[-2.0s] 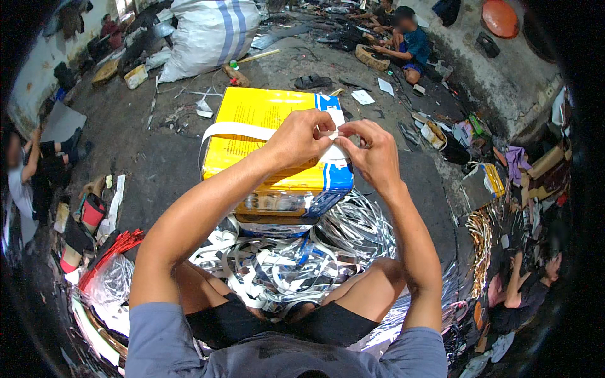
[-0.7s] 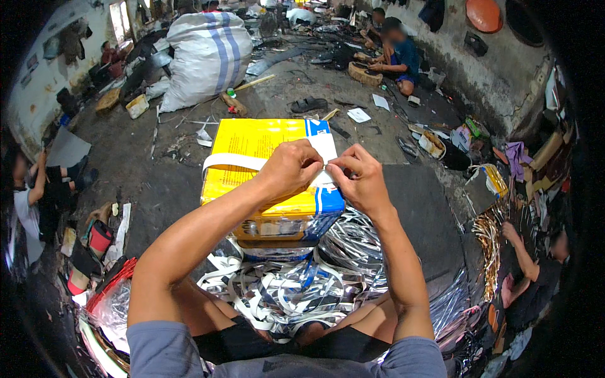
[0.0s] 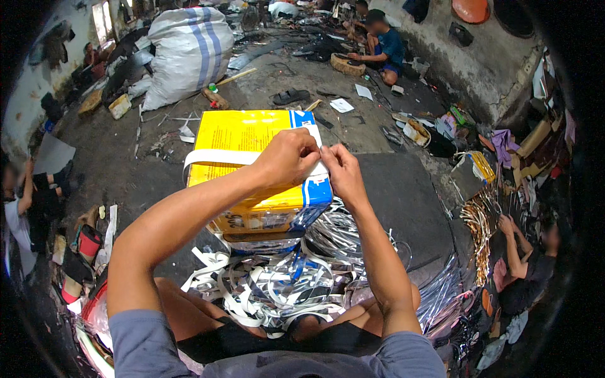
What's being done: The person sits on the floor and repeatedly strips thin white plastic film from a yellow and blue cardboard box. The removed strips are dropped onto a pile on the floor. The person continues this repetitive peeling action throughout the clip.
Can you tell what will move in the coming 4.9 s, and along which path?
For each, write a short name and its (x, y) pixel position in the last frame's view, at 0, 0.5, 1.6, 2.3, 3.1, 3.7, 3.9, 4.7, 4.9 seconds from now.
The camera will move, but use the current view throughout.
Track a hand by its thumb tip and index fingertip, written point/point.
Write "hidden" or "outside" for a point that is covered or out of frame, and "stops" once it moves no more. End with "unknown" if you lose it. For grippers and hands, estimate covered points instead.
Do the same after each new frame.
white and silver strip: (225, 156) (227, 158) (324, 199) (340, 200) (326, 245) (335, 248) (335, 246) (364, 192) hidden
left hand: (314, 155)/(312, 154) (316, 154)/(313, 155) (318, 156)/(316, 156) (318, 166)/(318, 160) (316, 253)/(324, 257) (256, 291)/(256, 298) (255, 288)/(255, 295) (278, 305)/(279, 303) (302, 320)/(302, 318)
right hand: (325, 148)/(325, 160) (339, 140)/(324, 153) (319, 225)/(324, 229) (351, 217)/(355, 219) (330, 219)/(333, 207) (421, 174)/(428, 174) (421, 174)/(429, 175) (404, 153)/(406, 154) (326, 261)/(323, 255)

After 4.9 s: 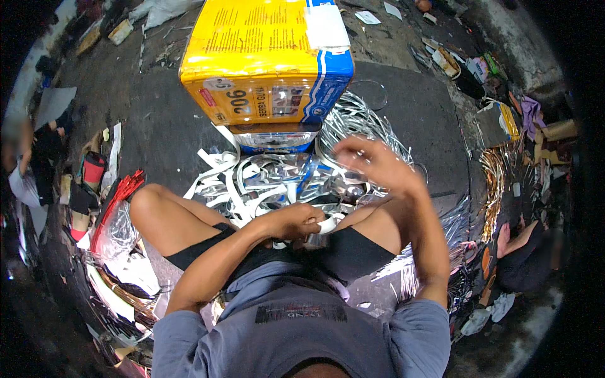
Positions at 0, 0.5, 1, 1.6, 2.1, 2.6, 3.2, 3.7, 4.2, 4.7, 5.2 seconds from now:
white and silver strip: (326, 225) (319, 194) (233, 38) (216, 39) (220, 33) (227, 36) (224, 42) (229, 43) (234, 51) (342, 100) (336, 111)
left hand: (310, 229)/(310, 226) (299, 204)/(300, 198) (154, 48)/(147, 42) (323, 37)/(319, 32) (324, 42)/(322, 37) (323, 37)/(320, 36) (337, 38)/(334, 37) (341, 38)/(337, 37) (337, 36)/(335, 35) (339, 39)/(339, 39) (336, 44)/(343, 42)
right hand: (344, 158)/(341, 151) (342, 194)/(348, 184) (331, 32)/(335, 35) (338, 39)/(342, 34) (341, 42)/(341, 37) (338, 40)/(340, 36) (347, 36)/(352, 48) (348, 12)/(351, 29) (337, 70)/(335, 76) (336, 133)/(341, 135) (340, 139)/(345, 143)

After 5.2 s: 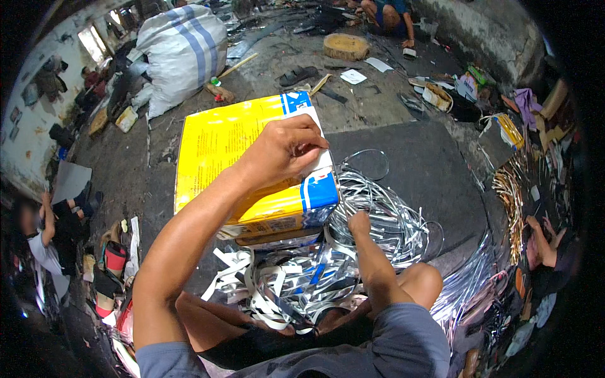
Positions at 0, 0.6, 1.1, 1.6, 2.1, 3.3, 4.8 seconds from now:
white and silver strip: (342, 189) (361, 200) hidden hidden hidden hidden hidden
white and silver strip: hidden hidden hidden (313, 264) (242, 210) (207, 159) (211, 163)
left hand: (316, 151)/(322, 147) (305, 163)/(326, 146) (329, 183)/(334, 126) (321, 289)/(331, 253) (184, 207)/(184, 212) (309, 150)/(308, 144) (315, 147)/(314, 145)
right hand: (350, 217)/(356, 218) (380, 216)/(382, 217) (414, 210)/(421, 218) (314, 280)/(319, 269) (315, 208)/(319, 209) (320, 156)/(323, 145) (330, 134)/(332, 151)

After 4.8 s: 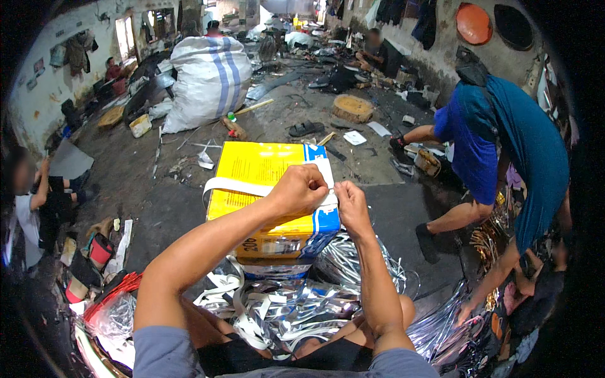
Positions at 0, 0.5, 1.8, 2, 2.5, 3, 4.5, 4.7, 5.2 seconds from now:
white and silver strip: (236, 186) (244, 186) (333, 234) (330, 241) (344, 250) hidden hidden hidden hidden
white and silver strip: hidden hidden hidden hidden hidden hidden (263, 187) (236, 181) (238, 185)
left hand: (324, 190)/(322, 189) (330, 189)/(327, 189) (328, 192)/(326, 190) (328, 193)/(327, 192) (325, 202)/(332, 192) (334, 206)/(342, 190) (252, 168)/(256, 141) (313, 183)/(313, 173) (317, 186)/(314, 180)
right hand: (336, 182)/(334, 196) (335, 166)/(336, 182) (340, 262)/(343, 262) (344, 265)/(345, 265) (361, 269)/(364, 270) (315, 290)/(329, 290) (311, 185)/(315, 178) (315, 183)/(323, 172) (327, 189)/(328, 183)

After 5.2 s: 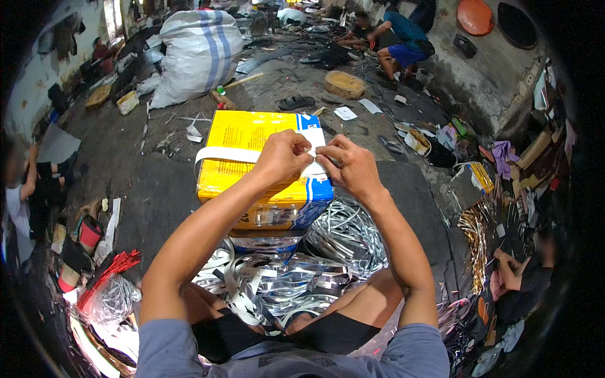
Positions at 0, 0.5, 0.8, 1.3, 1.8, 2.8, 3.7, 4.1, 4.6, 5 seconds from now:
white and silver strip: (229, 154) (227, 153) (227, 151) (227, 151) (231, 154) (233, 163) (315, 216) (336, 230) hidden hidden
left hand: (310, 156)/(306, 150) (309, 160)/(306, 156) (307, 157)/(306, 154) (307, 156)/(305, 154) (320, 156)/(317, 155) (319, 156)/(317, 154) (319, 162)/(319, 161) (323, 169)/(327, 159) (323, 233)/(327, 226) (269, 294)/(275, 277)
right hand: (321, 158)/(321, 153) (320, 162)/(321, 154) (319, 158)/(321, 153) (318, 150)/(326, 149) (330, 152)/(326, 161) (316, 184)/(315, 189) (332, 239)/(334, 240) (358, 244)/(364, 247) (265, 305)/(267, 303) (262, 305)/(258, 301)

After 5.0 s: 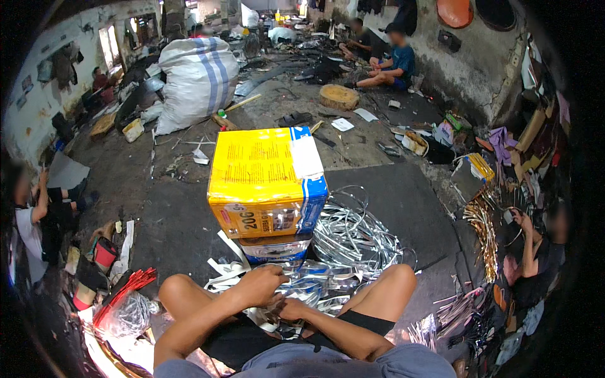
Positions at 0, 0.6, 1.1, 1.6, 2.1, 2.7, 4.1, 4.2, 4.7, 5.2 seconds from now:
white and silver strip: (278, 295) (287, 270) (307, 250) (282, 258) (250, 171) (231, 168) (235, 168) stops
left hand: (281, 296)/(286, 280) (281, 266)/(266, 269) (289, 305)/(280, 303) (270, 262)/(267, 264) (238, 156)/(235, 136) (305, 166)/(305, 160) (305, 165)/(303, 163) (306, 164)/(305, 163) (319, 163)/(317, 163) (315, 164)/(314, 162)
right hand: (276, 312)/(273, 308) (294, 273)/(294, 273) (344, 243)/(340, 245) (295, 254)/(297, 253) (299, 163)/(302, 155) (315, 168)/(317, 158) (316, 162)/(322, 157) (321, 158)/(324, 161) (328, 161)/(329, 170) (320, 152)/(321, 161)

